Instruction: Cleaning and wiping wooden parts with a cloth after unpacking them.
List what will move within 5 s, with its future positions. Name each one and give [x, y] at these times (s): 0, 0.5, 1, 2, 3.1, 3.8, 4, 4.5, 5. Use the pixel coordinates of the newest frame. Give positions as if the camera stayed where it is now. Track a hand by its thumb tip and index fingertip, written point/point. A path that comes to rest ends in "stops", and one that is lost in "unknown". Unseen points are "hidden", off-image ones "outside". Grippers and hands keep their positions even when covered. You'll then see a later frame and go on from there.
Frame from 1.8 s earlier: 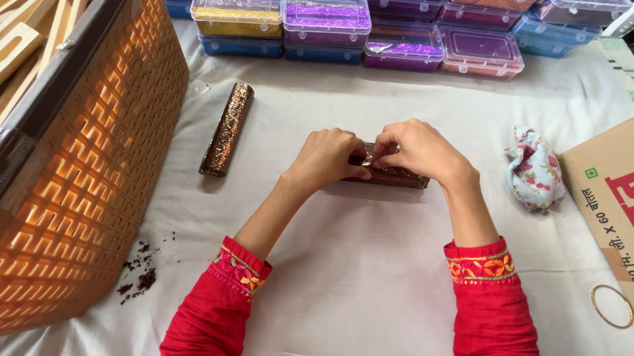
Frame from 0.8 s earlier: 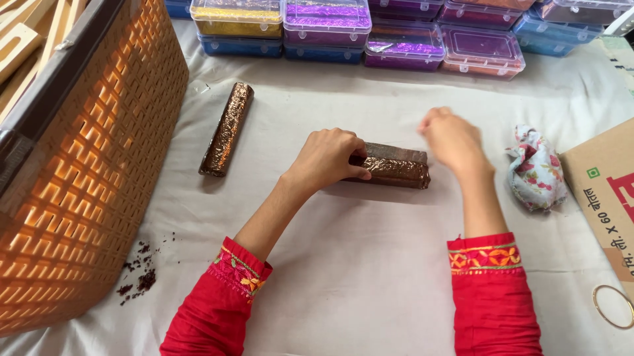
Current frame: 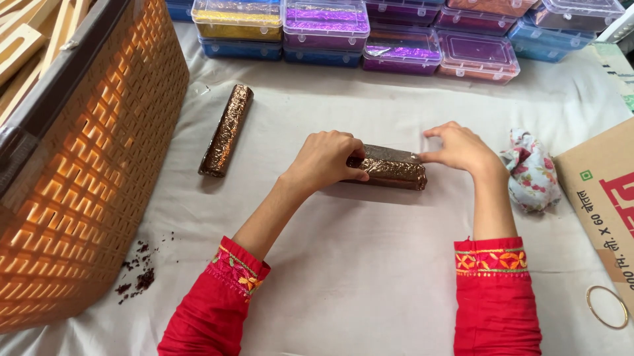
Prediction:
copper foil-wrapped wooden piece: [372, 165] [374, 167] [372, 170] [371, 160] [255, 128] [246, 133] stops
left hand: [367, 178]/[359, 156] [352, 149]/[354, 133] [363, 177]/[355, 156] [354, 175]/[346, 161] [269, 141]/[244, 131] [255, 145]/[223, 130] [258, 137]/[210, 99] [253, 144]/[210, 93] [265, 144]/[219, 106]
right hand: [425, 157]/[426, 134] [380, 157]/[380, 139] [378, 168]/[380, 158] [378, 155]/[376, 151] [386, 135]/[385, 129] [386, 136]/[387, 131] [387, 136]/[387, 132] [391, 135]/[391, 130] [501, 148]/[521, 123]

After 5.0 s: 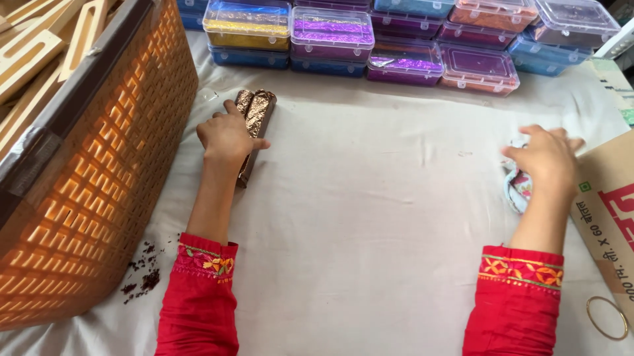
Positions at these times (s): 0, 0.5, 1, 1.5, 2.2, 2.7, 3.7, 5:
floral cloth: [518, 183] [457, 134] [339, 142] [309, 157] [311, 154] [314, 155] [326, 156] [417, 180]
slotted wooden piece with cracked end: hidden hidden hidden hidden hidden outside outside [374, 196]
rounded wooden piece with two holes: hidden hidden hidden hidden hidden outside outside [356, 162]
left hand: [268, 148]/[224, 110] [287, 112]/[253, 66] [359, 126]/[341, 43] [10, 92]/outside [37, 65]/[4, 45] outside outside [354, 201]/[362, 189]
right hand: [499, 157]/[519, 132] [454, 133]/[456, 119] [316, 166]/[312, 139] [319, 168]/[317, 146] [322, 167]/[320, 146] [322, 169]/[320, 148] [334, 159]/[327, 148] [426, 172]/[422, 162]

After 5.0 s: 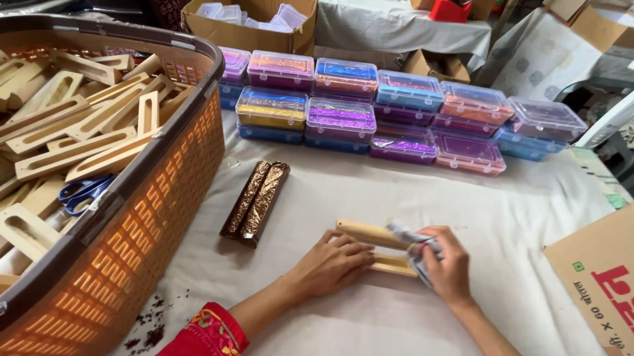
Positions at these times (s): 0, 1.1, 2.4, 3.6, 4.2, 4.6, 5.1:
floral cloth: [421, 250] [388, 247] [363, 254] [371, 256] [407, 256] [397, 254] [405, 255]
slotted wooden piece with cracked end: [381, 263] [369, 250] [387, 251] [389, 249] [385, 252] stops
left hand: [362, 268]/[370, 255] [361, 259]/[354, 249] [363, 275]/[360, 245] stops
right hand: [430, 242]/[425, 232] [387, 266]/[393, 249] [369, 278]/[374, 257] [370, 273]/[375, 252] [397, 251]/[398, 239] [390, 265]/[385, 243] [400, 265]/[393, 242]

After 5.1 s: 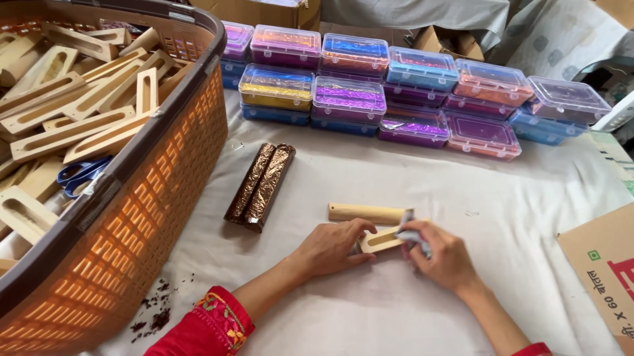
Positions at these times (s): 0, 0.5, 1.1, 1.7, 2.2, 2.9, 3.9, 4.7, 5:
floral cloth: [415, 240] [421, 237] [414, 223] [373, 238] [378, 244] [413, 255] [415, 264] [469, 233] [379, 271]
slotted wooden piece with cracked end: [394, 237] [398, 238] [394, 234] [400, 235] [400, 240] [394, 240] [403, 263] [409, 260] [410, 255]
left hand: [373, 257]/[367, 229] [374, 259]/[367, 231] [372, 254]/[367, 212] [373, 256]/[371, 215] [371, 258]/[371, 218] [371, 254]/[368, 218] [379, 280]/[364, 259] [381, 278]/[360, 263] [370, 274]/[367, 250]
right hand: [410, 250]/[404, 227] [414, 245]/[409, 229] [419, 244]/[405, 221] [394, 254]/[381, 239] [391, 259]/[378, 242] [416, 241]/[406, 233] [396, 237]/[407, 252] [478, 213]/[469, 221] [375, 269]/[375, 245]

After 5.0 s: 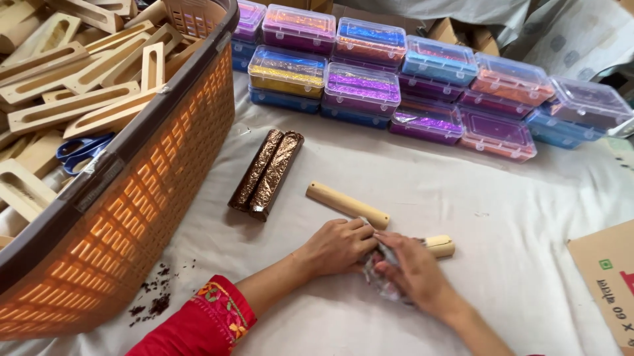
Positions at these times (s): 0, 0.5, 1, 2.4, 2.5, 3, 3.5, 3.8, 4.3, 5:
floral cloth: [383, 266] [389, 241] [409, 241] [428, 232] [406, 232] [386, 231] [385, 239] [432, 219] [421, 218] [395, 226]
slotted wooden piece with cracked end: [415, 250] [398, 248] [400, 252] [401, 230] [406, 228] stops
left hand: [374, 268]/[371, 243] [372, 241]/[354, 232] [381, 270]/[377, 246] [379, 254]/[367, 238] stops
right hand: [379, 263]/[381, 239] [389, 249]/[391, 237] [410, 239]/[406, 228] [428, 235]/[417, 220] [411, 245]/[400, 230] [400, 253]/[389, 241] [392, 260]/[380, 246] [431, 229]/[424, 219] [423, 235]/[417, 229] [412, 243]/[399, 227]

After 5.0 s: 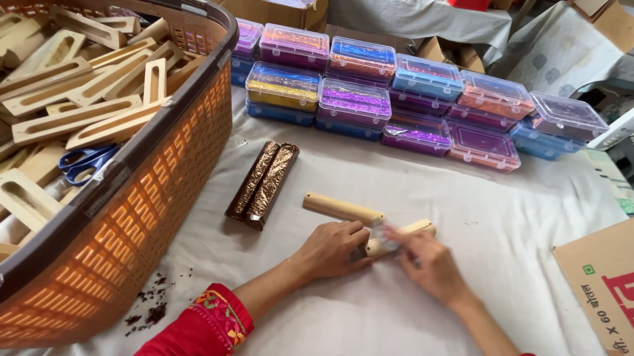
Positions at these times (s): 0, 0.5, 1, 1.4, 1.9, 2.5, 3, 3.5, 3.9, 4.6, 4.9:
floral cloth: [387, 237] [408, 239] [417, 238] [398, 237] [423, 231] [413, 229] [388, 231] [375, 232] [406, 230] [409, 227] [377, 231]
right hand: [403, 254]/[391, 238] [410, 250]/[399, 233] [418, 251]/[405, 234] [404, 255]/[391, 237] [427, 243]/[415, 227] [417, 251]/[405, 229] [398, 256]/[383, 233] [390, 263]/[373, 241] [412, 253]/[400, 234] [413, 253]/[402, 236] [397, 260]/[384, 240]

